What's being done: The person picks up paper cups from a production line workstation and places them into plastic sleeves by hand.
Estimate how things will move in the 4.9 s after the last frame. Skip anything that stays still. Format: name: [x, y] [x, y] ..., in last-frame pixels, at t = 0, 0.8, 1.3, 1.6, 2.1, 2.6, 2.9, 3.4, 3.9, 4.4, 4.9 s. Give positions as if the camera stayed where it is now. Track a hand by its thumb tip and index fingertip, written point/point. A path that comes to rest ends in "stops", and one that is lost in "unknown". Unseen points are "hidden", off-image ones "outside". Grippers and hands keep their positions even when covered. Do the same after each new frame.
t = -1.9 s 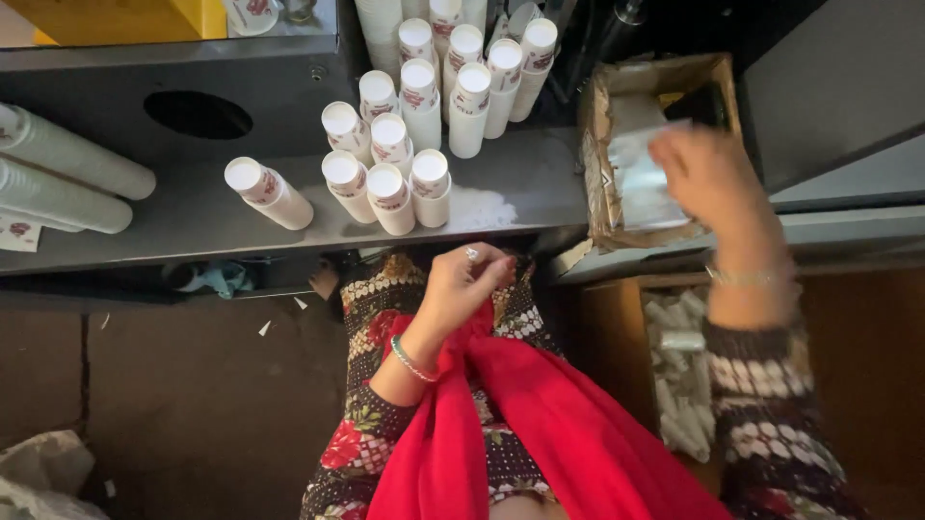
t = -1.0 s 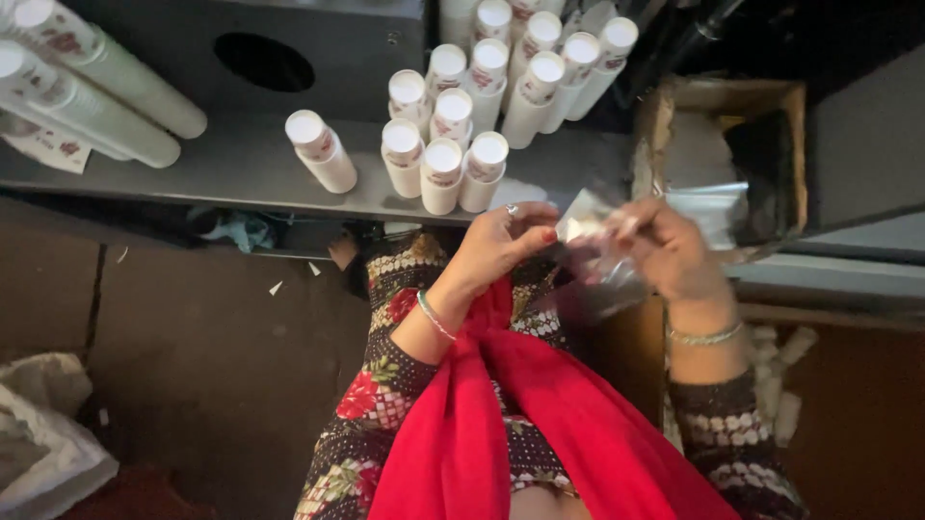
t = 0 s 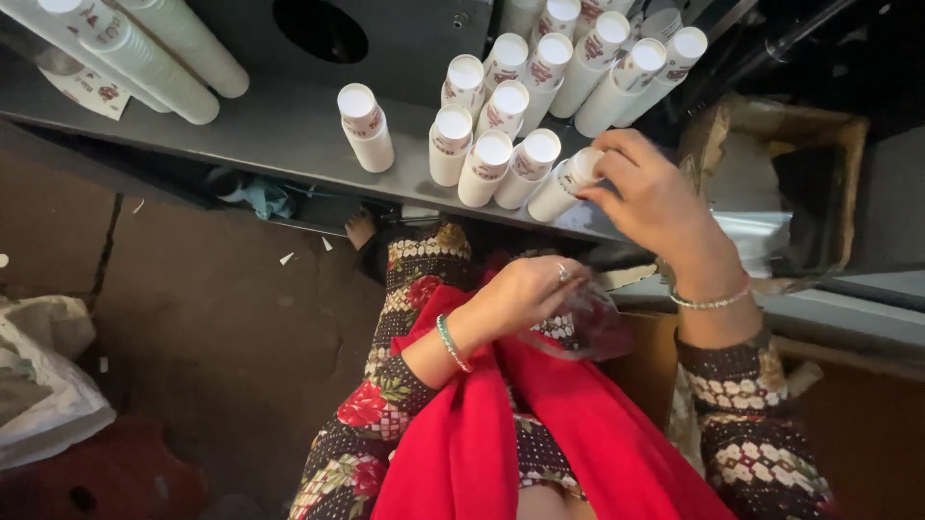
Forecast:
clear plastic sleeve: [581, 321] [598, 316] [611, 207] [594, 193] [573, 320] [618, 310] hidden hidden hidden hidden hidden
stack of paper cups: [565, 186] [571, 183] [571, 183] [564, 207] [575, 332] [622, 318] hidden hidden hidden hidden hidden
stack of paper cups: [528, 169] [528, 169] [528, 169] [528, 169] [528, 169] [528, 169] [528, 169] [547, 118] [541, 107] stops
long stack of paper cups: hidden hidden hidden hidden hidden hidden hidden hidden hidden [541, 218] [569, 176]
left hand: [575, 284]/[587, 274] [571, 273]/[558, 294] [557, 200]/[567, 197] [523, 216]/[525, 216] [565, 225]/[569, 219] [614, 280]/[609, 258] [560, 202]/[550, 206] [572, 186]/[566, 188] [572, 177]/[565, 180] [412, 151]/[456, 143] [546, 223]/[528, 189]
right hand: [586, 196]/[596, 169] [592, 269]/[595, 276] [618, 150]/[620, 148] [579, 182]/[570, 167] [572, 247]/[569, 244] [640, 314]/[658, 298] [871, 231]/[859, 227] unknown

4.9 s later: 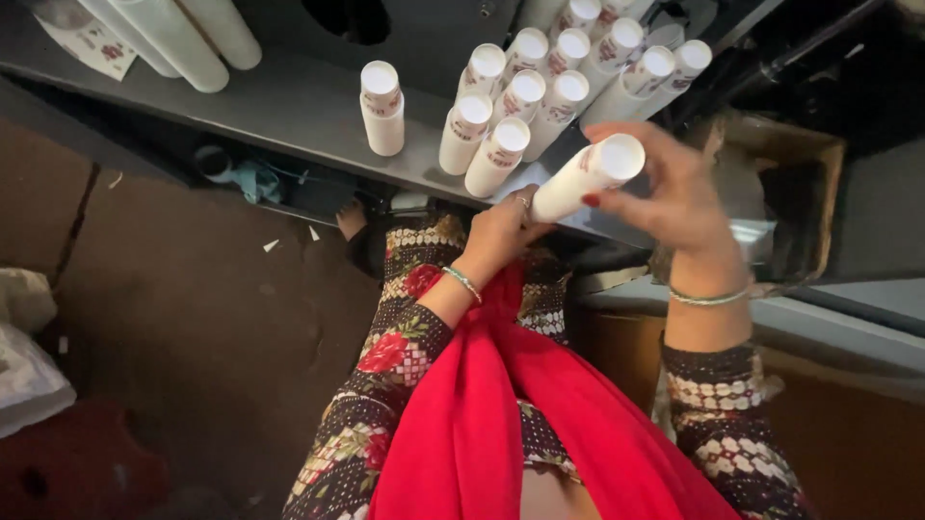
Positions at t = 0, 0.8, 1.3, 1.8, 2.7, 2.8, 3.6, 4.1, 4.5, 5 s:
stack of paper cups: [383, 108] [383, 108] [383, 108] [383, 108] [524, 247] [540, 237] [577, 157] [592, 155] [668, 181] [532, 187]
long stack of paper cups: [584, 178] [574, 149] [597, 153] [567, 194] [523, 175] [523, 175] hidden hidden hidden hidden
long stack of paper cups: [173, 40] [173, 40] [173, 40] [173, 40] [173, 40] [173, 40] [173, 40] [173, 40] [173, 40] [148, 52]
left hand: [552, 225]/[537, 190] [523, 189]/[514, 208] [554, 186]/[546, 208] [482, 202]/[479, 202] [513, 277]/[509, 231] [521, 264]/[517, 212] [524, 197]/[513, 214] [553, 187]/[542, 209] [583, 174]/[567, 188] [208, 87]/[201, 96]
right hand: [591, 200]/[604, 141] [552, 184]/[568, 126] [577, 176]/[612, 128] [545, 214]/[570, 181] [516, 269]/[512, 219] [527, 258]/[527, 210] [544, 191]/[563, 157] [560, 181]/[587, 146] [607, 204]/[650, 169] [514, 215]/[540, 187]

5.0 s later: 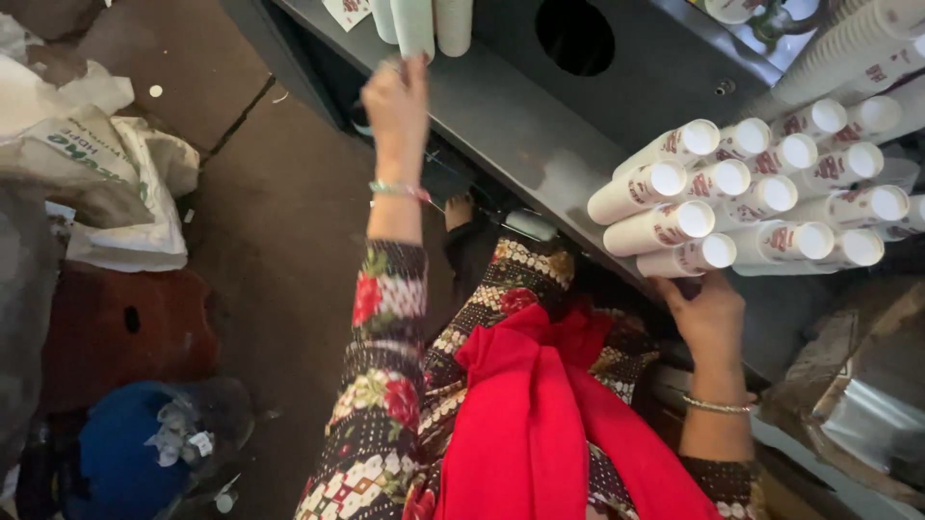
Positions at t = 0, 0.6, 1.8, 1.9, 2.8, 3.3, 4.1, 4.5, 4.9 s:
stack of paper cups: [685, 257] [679, 235] hidden hidden hidden hidden hidden hidden hidden
long stack of paper cups: [413, 26] [425, 36] [795, 247] [798, 245] outside [699, 261] [723, 243] [728, 245] [707, 243]
left hand: [434, 66]/[422, 71] [455, 94]/[433, 73] [620, 234]/[619, 231] [624, 236]/[621, 234] [753, 252]/[726, 274] [651, 264]/[638, 266] [694, 259]/[671, 275] [699, 265]/[676, 274] [586, 203]/[578, 212]
right hand: [654, 277]/[692, 260] [697, 303]/[718, 287] [727, 265]/[771, 226] [728, 265]/[776, 225] [814, 284]/[862, 268] [656, 280]/[695, 261] [720, 254]/[757, 222] [728, 256]/[767, 228] [647, 304]/[663, 262]

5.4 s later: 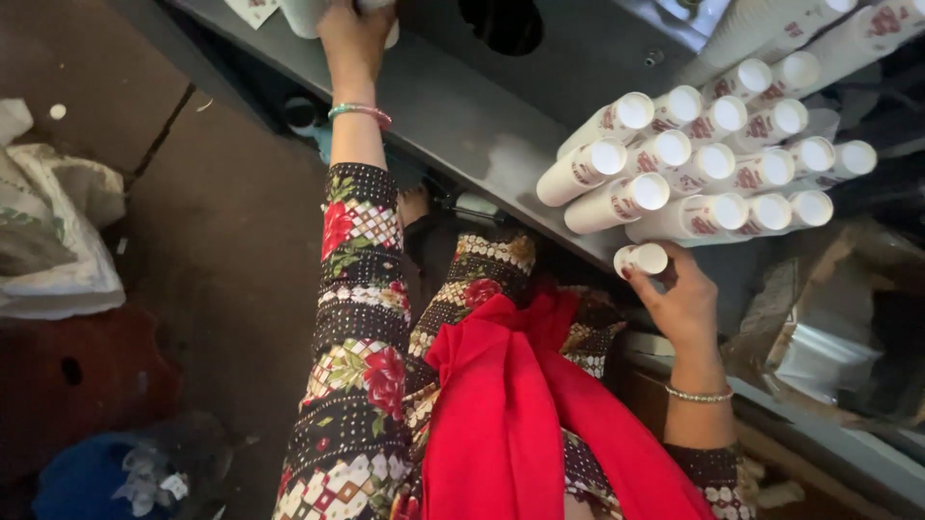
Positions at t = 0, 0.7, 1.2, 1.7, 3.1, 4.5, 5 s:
long stack of paper cups: [376, 17] [633, 252] [675, 232] [680, 224] [648, 223] stops
long stack of paper cups: hidden [315, 30] [315, 30] [315, 30] [315, 30] [850, 325] [811, 278]
left hand: [387, 1]/outside [586, 273]/[575, 234] [614, 258]/[597, 248] [631, 246]/[610, 264] [480, 186]/[481, 192] [630, 307]/[645, 264] [654, 292]/[649, 274]
right hand: [631, 268]/[651, 243] [743, 275]/[768, 229] [670, 251]/[713, 211] [670, 242]/[708, 202] [654, 280]/[694, 254] [865, 345]/[909, 271] [711, 292]/[743, 253]

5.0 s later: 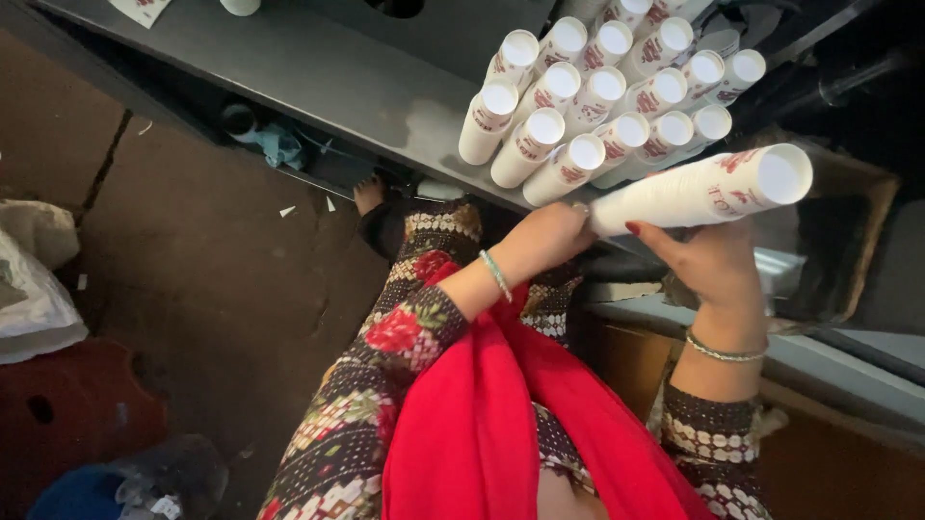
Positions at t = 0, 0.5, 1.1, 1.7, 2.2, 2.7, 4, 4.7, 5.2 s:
long stack of paper cups: [697, 192] [683, 171] [731, 170] [613, 195] [616, 183] [640, 179] [636, 190] stops
clear plastic sleeve: hidden hidden hidden hidden hidden hidden [771, 198] [578, 303] [544, 278]
left hand: [592, 242]/[586, 226] [586, 211]/[568, 225] [625, 209]/[608, 226] [551, 222]/[549, 221] [585, 209]/[572, 228] [599, 209]/[582, 230] [437, 149]/[426, 146] [565, 263]/[564, 264] [474, 181]/[488, 180]
right hand: [630, 229]/[655, 186] [617, 210]/[642, 167] [655, 201]/[691, 170] [568, 221]/[591, 202] [602, 212]/[636, 188] [636, 195]/[677, 162] [807, 207]/[812, 205] [602, 279]/[595, 271] [646, 261]/[658, 260]

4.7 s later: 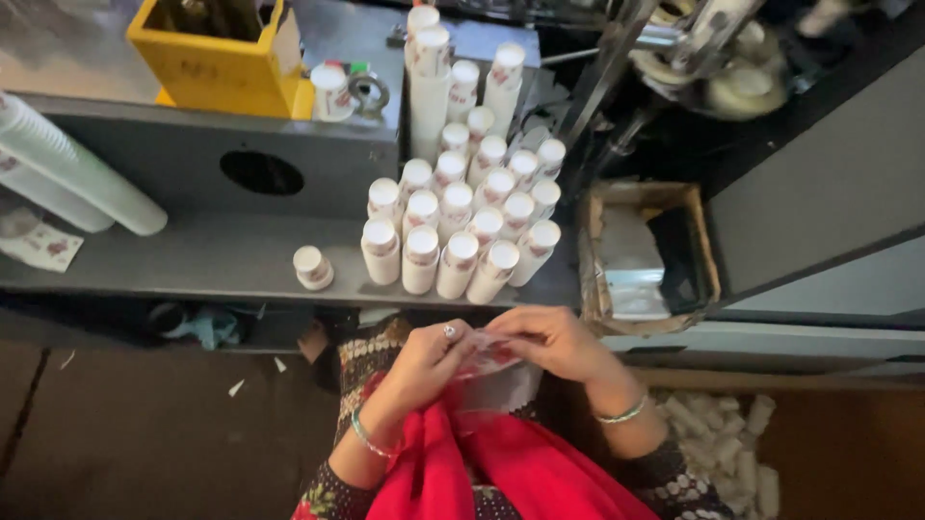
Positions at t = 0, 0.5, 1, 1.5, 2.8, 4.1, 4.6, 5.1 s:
long stack of paper cups: [493, 272] [493, 272] [493, 272] [493, 272] [494, 342] hidden hidden hidden
clear plastic sleeve: [494, 373] [455, 363] [499, 371] [502, 378] [502, 361] hidden hidden hidden
clear plastic sleeve: hidden hidden hidden hidden hidden [494, 372] [492, 337] [475, 370]
left hand: [471, 341]/[472, 342] [370, 300]/[380, 295] [487, 330]/[491, 329] [481, 321]/[488, 309] [463, 306]/[464, 303] [507, 318]/[502, 316] [460, 317]/[461, 312] [449, 315]/[455, 314]
right hand: [505, 344]/[498, 339] [528, 318]/[537, 313] [565, 323]/[525, 333] [528, 308]/[525, 314] [498, 290]/[501, 283] [617, 335]/[613, 315] [491, 333]/[505, 328] [504, 363]/[519, 360]

